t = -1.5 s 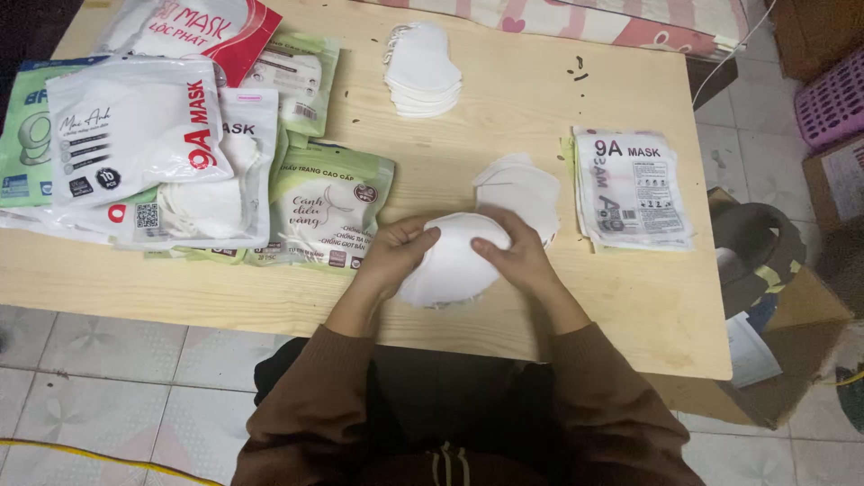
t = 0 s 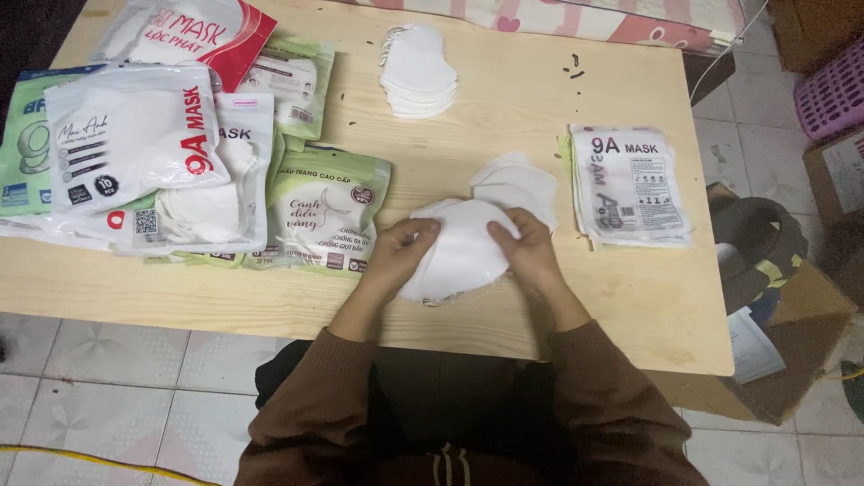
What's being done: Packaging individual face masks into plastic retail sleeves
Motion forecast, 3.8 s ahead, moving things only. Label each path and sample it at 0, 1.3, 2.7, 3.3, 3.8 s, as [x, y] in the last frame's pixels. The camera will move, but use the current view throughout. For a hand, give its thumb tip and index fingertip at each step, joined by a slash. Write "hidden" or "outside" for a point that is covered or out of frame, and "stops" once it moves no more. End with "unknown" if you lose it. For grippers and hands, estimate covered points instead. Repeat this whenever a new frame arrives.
white face mask: [514, 203] [503, 216] [464, 257] hidden hidden
right hand: [489, 220]/[492, 217] [525, 211]/[527, 193] [496, 225]/[493, 220] [516, 206]/[524, 200] [512, 217]/[533, 184]

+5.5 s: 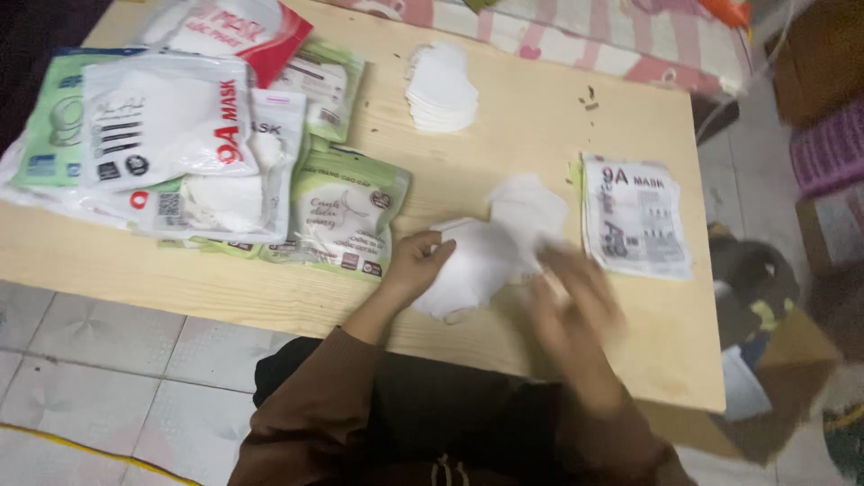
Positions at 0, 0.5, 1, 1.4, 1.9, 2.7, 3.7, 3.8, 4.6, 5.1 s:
white face mask: [528, 216] [528, 216] [528, 216] [517, 228] [525, 236] [483, 270] hidden hidden hidden hidden
white face mask: hidden hidden hidden hidden hidden [539, 216] [532, 226] [533, 225] [477, 265] hidden
right hand: [532, 273]/[539, 265] [514, 265]/[516, 259] [556, 286]/[560, 283] [521, 240]/[546, 210] [545, 228]/[556, 219] [514, 243]/[516, 231] [530, 242]/[578, 204] [529, 244]/[577, 202] [506, 242]/[507, 237] [534, 228]/[538, 223]

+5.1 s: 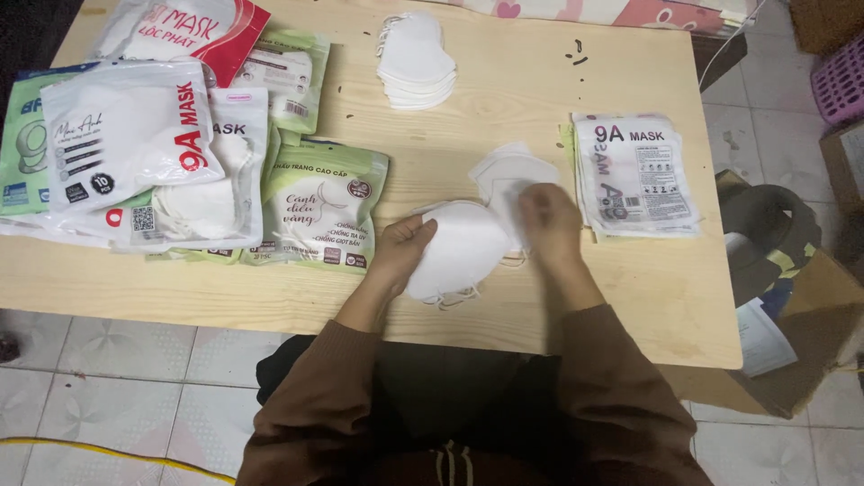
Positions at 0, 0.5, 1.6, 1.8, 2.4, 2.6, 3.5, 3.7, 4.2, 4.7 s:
white face mask: [510, 204] [511, 209] [462, 249] [460, 248] [472, 252] [457, 254] hidden hidden hidden hidden
white face mask: hidden hidden [517, 178] [517, 178] [517, 178] [517, 178] [514, 185] [505, 204] [452, 245] hidden
right hand: [522, 197]/[527, 192] [528, 209]/[542, 181] [490, 222]/[497, 210] [486, 219]/[493, 210] [498, 219]/[502, 209] [484, 224]/[488, 214] [539, 195]/[544, 184] [521, 214]/[529, 201] [455, 258]/[451, 246] [502, 212]/[507, 198]

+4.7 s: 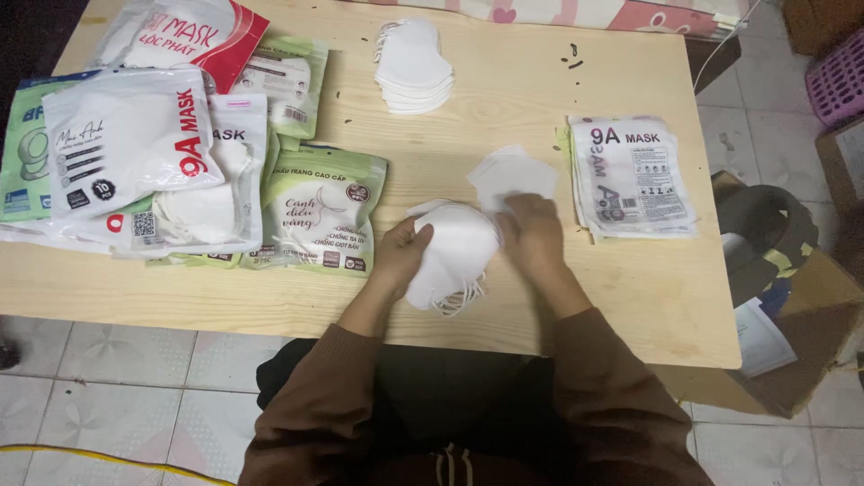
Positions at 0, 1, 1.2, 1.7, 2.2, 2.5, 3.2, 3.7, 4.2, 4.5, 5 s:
white face mask: [514, 184] [476, 223] [449, 240] hidden hidden hidden hidden hidden hidden hidden hidden
white face mask: hidden hidden [509, 182] [509, 182] [515, 183] [534, 179] [459, 245] hidden hidden hidden hidden
white face mask: hidden hidden hidden hidden hidden hidden [515, 173] [518, 179] [522, 180] [454, 233] [452, 229]
left hand: [428, 227]/[435, 222] [428, 214]/[425, 211] [416, 209]/[420, 211] [428, 229]/[411, 192] [427, 229]/[441, 216] [433, 224]/[440, 217] [435, 222]/[430, 216] [418, 212]/[430, 202] [408, 208]/[420, 196] [410, 206]/[427, 196] [420, 209]/[433, 204]
right hand: [500, 213]/[504, 200] [495, 222]/[496, 214] [459, 245]/[456, 238] [505, 210]/[511, 192] [513, 202]/[510, 195] [548, 185]/[545, 179] [511, 200]/[507, 191] [516, 206]/[516, 198] [545, 196]/[550, 182] [487, 231]/[483, 219] [461, 241]/[451, 239]

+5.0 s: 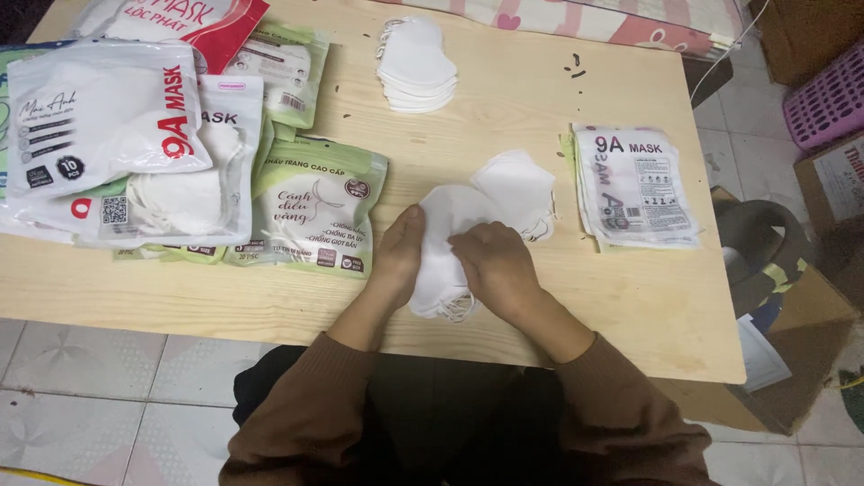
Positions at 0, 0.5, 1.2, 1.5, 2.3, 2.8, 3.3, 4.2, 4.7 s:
white face mask: [516, 189] [516, 189] [513, 192] [487, 216] [451, 247] hidden hidden hidden hidden
white face mask: hidden hidden hidden hidden [511, 179] [515, 185] [536, 160] [445, 236] hidden
left hand: [420, 212]/[432, 208] [399, 204]/[414, 195] [420, 224]/[430, 217] [416, 222]/[425, 216] [418, 218]/[430, 215] [416, 219]/[427, 215] [414, 220]/[419, 214] [412, 210]/[421, 208] [418, 215]/[430, 215]
right hand: [463, 248]/[452, 245] [528, 201]/[522, 190] [530, 200]/[531, 195] [516, 221]/[515, 208] [499, 219]/[496, 209] [511, 213]/[511, 206] [589, 182]/[592, 178] [475, 230]/[466, 225] [513, 216]/[518, 202]

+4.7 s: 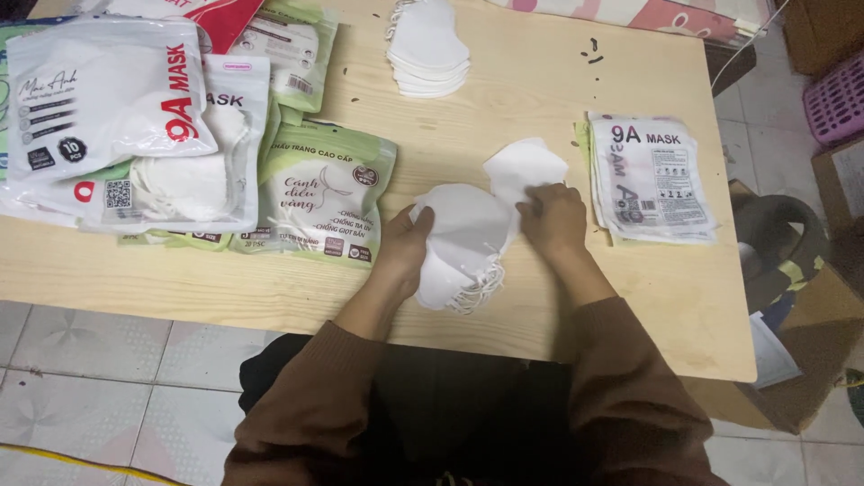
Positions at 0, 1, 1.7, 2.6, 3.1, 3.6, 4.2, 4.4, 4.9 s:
white face mask: [524, 173] [476, 217] [481, 249] [484, 270] [480, 264] [484, 273] hidden hidden hidden
white face mask: hidden [531, 171] [531, 171] [531, 171] [531, 171] [531, 171] [525, 173] [523, 174] [506, 190]
left hand: [427, 204]/[439, 204] [425, 205]/[437, 199] [451, 211]/[463, 204] [448, 211]/[469, 222] [446, 209]/[468, 219] [460, 214]/[482, 226] [437, 212]/[445, 200] [436, 212]/[444, 201] [424, 208]/[431, 198]
right hand: [524, 206]/[529, 192] [516, 202]/[513, 204] [493, 222]/[504, 176] [495, 218]/[496, 215] [499, 215]/[500, 205] [488, 223]/[491, 211] [520, 208]/[527, 188] [523, 211]/[528, 194] [514, 212]/[521, 196]

